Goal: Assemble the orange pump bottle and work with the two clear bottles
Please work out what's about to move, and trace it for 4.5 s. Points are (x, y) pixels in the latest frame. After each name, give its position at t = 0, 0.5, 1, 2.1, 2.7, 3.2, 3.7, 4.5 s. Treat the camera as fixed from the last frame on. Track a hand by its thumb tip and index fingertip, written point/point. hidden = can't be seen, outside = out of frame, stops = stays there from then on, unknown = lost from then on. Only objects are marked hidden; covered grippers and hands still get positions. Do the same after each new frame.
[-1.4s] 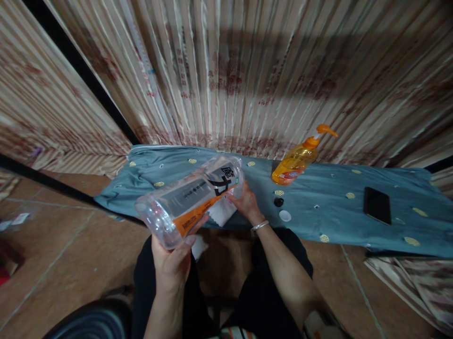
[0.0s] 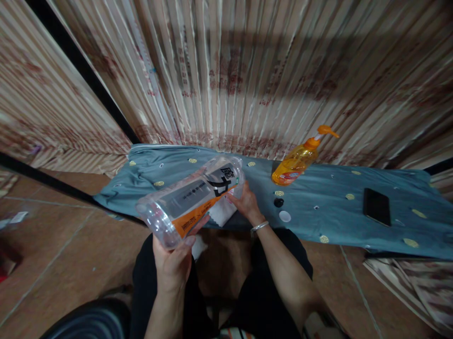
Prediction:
left hand: (193, 233)/(168, 205) (193, 233)/(168, 205) (193, 233)/(168, 204) (193, 233)/(166, 203) (195, 231)/(166, 196) stops

